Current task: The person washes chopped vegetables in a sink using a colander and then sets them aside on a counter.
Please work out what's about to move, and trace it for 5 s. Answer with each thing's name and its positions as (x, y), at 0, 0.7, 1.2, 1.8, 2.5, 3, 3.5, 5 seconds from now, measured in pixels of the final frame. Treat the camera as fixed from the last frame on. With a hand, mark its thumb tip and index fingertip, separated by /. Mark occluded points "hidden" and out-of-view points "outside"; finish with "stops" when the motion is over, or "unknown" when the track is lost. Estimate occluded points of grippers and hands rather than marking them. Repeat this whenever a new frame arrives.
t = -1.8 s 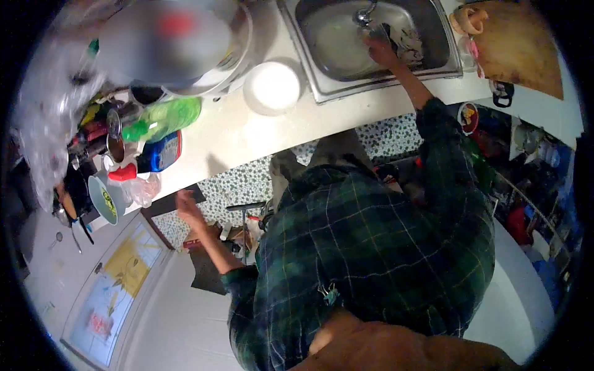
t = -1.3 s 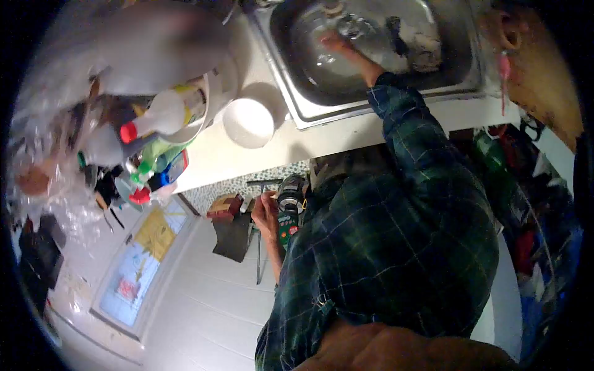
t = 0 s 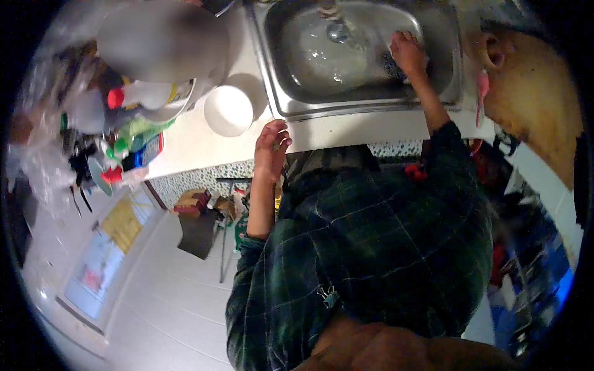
clear glass bowl: (339, 54) (342, 60) (332, 62) (327, 47) (329, 47) (338, 47) (357, 46) (306, 69)
dark scouring pad: (392, 63) (392, 63) (392, 63) (392, 63) (350, 36) (382, 54) hidden hidden
left hand: (274, 128)/(280, 126) (123, 221)/(120, 218) (121, 203)/(129, 197) (273, 165)/(275, 155) (282, 163)/(283, 156) (279, 175)/(281, 167) (280, 173)/(282, 165) (191, 190)/(173, 191)
right hand: (391, 44)/(392, 39) (343, 62)/(342, 54) (342, 81)/(345, 74) (335, 73)/(330, 68) (349, 33)/(351, 16) (380, 46)/(379, 37) (380, 22)/(376, 1) (336, 92)/(333, 77)

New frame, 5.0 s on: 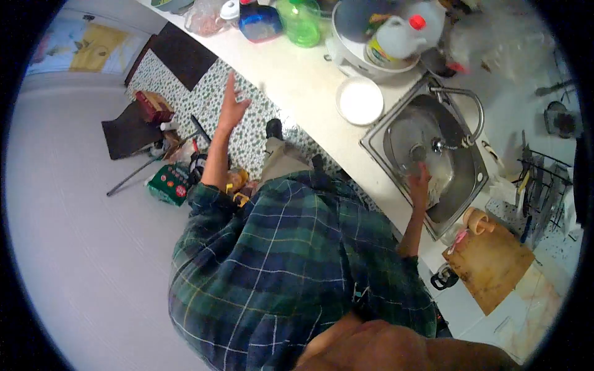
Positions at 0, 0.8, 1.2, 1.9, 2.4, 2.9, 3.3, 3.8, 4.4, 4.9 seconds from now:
green dish soap bottle: (302, 20) (294, 16) (277, 6) (273, 2) stops
blue spray bottle with red trigger: (259, 20) (245, 25) (232, 28) (219, 25) (220, 22) (194, 6) stops
white lidded mug: (230, 11) (230, 11) (230, 11) (214, 16) (133, 40) (101, 43) (82, 34) (101, 3) outside outside
left hand: (250, 95)/(235, 74) (240, 34)/(231, 16) (213, 34)/(214, 23) (207, 28)/(212, 31) (141, 57)/(147, 60) (113, 59)/(116, 62) (96, 42)/(99, 43) (113, 8)/(115, 9) outside (132, 1)/(131, 4)
right hand: (411, 172)/(417, 163) (281, 23)/outside (265, 18)/outside (244, 51)/(270, 41) (263, 38)/(281, 27) (259, 66)/(264, 65) (202, 73)/(202, 76) (177, 56)/(178, 57) (140, 62)/(142, 64) (126, 77)/(127, 77)

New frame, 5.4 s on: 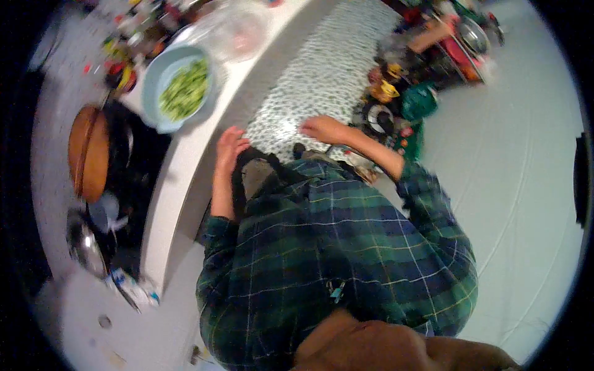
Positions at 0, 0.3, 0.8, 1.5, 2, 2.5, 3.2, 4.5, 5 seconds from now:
clear plastic bag of meat: (234, 32) (226, 38) (213, 48) (211, 57) stops
blue colander of chopped greens: (179, 87) (179, 87) (179, 87) (179, 87) (167, 131) (172, 131) (184, 127) (179, 126) (176, 127)
glass cup of salt with spoon: (162, 71) (162, 71) (162, 71) (162, 71) (162, 71) (162, 71) (162, 71) (147, 90) (139, 116)
left hand: (233, 133)/(236, 130) (247, 89)/(245, 88) (222, 39)/(194, 28) (219, 78)/(209, 72) (202, 123)/(202, 121) (207, 135)/(204, 134) (213, 140)/(210, 140) (207, 133)/(206, 134) (213, 121)/(207, 131)
right hand: (304, 137)/(303, 134) (194, 126)/(192, 118) outside (256, 22)/(251, 25) (207, 24)/(199, 21) (179, 59)/(171, 62) (175, 60)/(179, 62) (157, 71)/(157, 76) (143, 97)/(147, 100)

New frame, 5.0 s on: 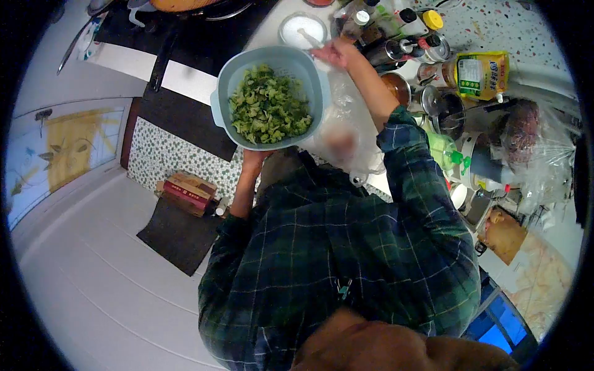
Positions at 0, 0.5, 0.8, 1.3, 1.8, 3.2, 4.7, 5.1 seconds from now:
blue colander of chopped greens: (269, 98) (276, 98) (300, 104) stops
glass cup of salt with spoon: (303, 32) (296, 15) (296, 15) (296, 15) (303, 9) (311, 6) stops
steel cup of brown liquid: (395, 91) (395, 91) (395, 91) (387, 91) (357, 77) (332, 53) stops
lidded steel oil pot: (426, 102) (426, 102) (426, 102) (426, 102) (426, 102) (422, 107) (436, 119) (440, 111)
left hand: (271, 145)/(263, 130) (265, 142)/(262, 131) (225, 155)/(230, 153) (274, 22)/(272, 24) (286, 11)/(290, 15) (361, 85)/(367, 66) (413, 143)/(414, 138) (420, 124)/(419, 127)
right hand: (326, 43)/(321, 46) (377, 100)/(374, 94) (398, 120)/(400, 116) (391, 109)/(395, 103) (365, 96)/(371, 85) (413, 122)/(404, 124) (413, 144)/(405, 140) (409, 162)/(423, 150)

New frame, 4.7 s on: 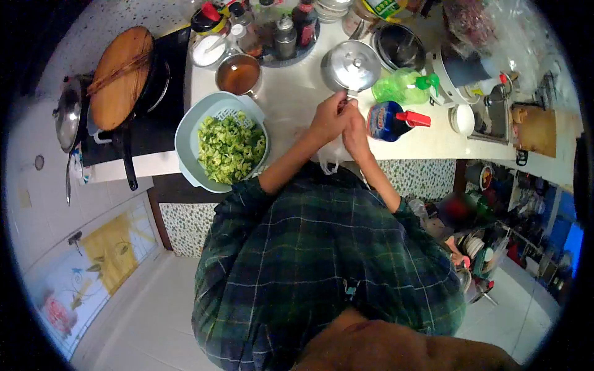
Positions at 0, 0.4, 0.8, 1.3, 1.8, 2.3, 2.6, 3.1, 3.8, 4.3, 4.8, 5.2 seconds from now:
green dish soap bottle: (402, 87) (402, 87) (402, 87) (402, 87) (402, 87) (402, 87) (402, 87) (402, 87) (402, 87) (402, 87) (382, 69) (345, 32)
lidded steel oil pot: (352, 67) (349, 56) outside outside outside outside outside outside hidden hidden hidden hidden
yellow and green spouted pouch: (385, 8) (385, 8) (385, 8) (385, 8) (385, 8) (385, 8) (397, 13) (373, 1) hidden hidden hidden hidden
left hand: (350, 104)/(350, 98) (339, 82)/(343, 85) outside outside outside outside outside outside (322, 117)/(358, 88) (331, 145)/(338, 136) (324, 153)/(325, 148) (319, 153)/(320, 146)
right hand: (346, 106)/(340, 106) (353, 124)/(358, 104) (400, 150)/(406, 136) (414, 172)/(417, 160) (408, 170)/(409, 161) (383, 84)/(397, 60) (372, 22)/(388, 9) (382, 8)/outside (398, 148)/(391, 130) (403, 135)/(417, 115) (383, 89)/(393, 71) (394, 95)/(389, 85)

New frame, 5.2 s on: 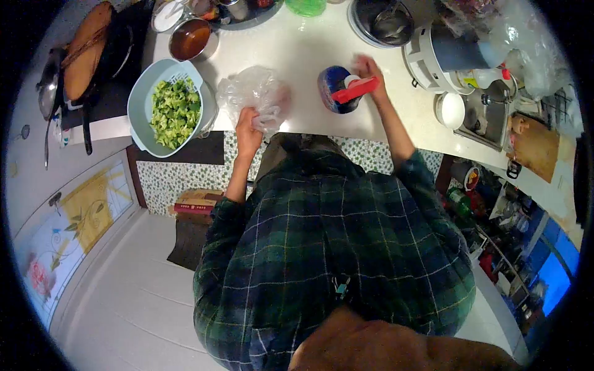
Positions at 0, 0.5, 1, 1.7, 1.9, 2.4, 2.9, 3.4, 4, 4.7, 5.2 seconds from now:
blue spray bottle with red trigger: (340, 90) (318, 67) (296, 18) stops
clear plastic bag of meat: (254, 96) (244, 108) (239, 96) (259, 67) stops
white bowl: (450, 110) (450, 110) (450, 110) (450, 110) (450, 110) (454, 110) (463, 116) (471, 114) (452, 117) stops
left hand: (257, 123)/(258, 115) (243, 123)/(238, 118) (236, 107)/(223, 106) (317, 90)/(301, 67) (366, 94)/(354, 70) (415, 87)/(408, 76) (424, 77)/(417, 69) (418, 80)/(413, 73) (422, 81)/(418, 77) (423, 43)/(428, 46) (406, 50)/(408, 48)
right hand: (362, 67)/(359, 55) (308, 90)/(330, 66) (300, 64)/(312, 45) (441, 132)/(440, 127) (457, 128)/(462, 128) (461, 123)/(461, 117) (467, 131)/(468, 125) (477, 130)/(477, 125) (464, 131)/(461, 126) (473, 64)/(461, 58) (474, 87)/(468, 81)

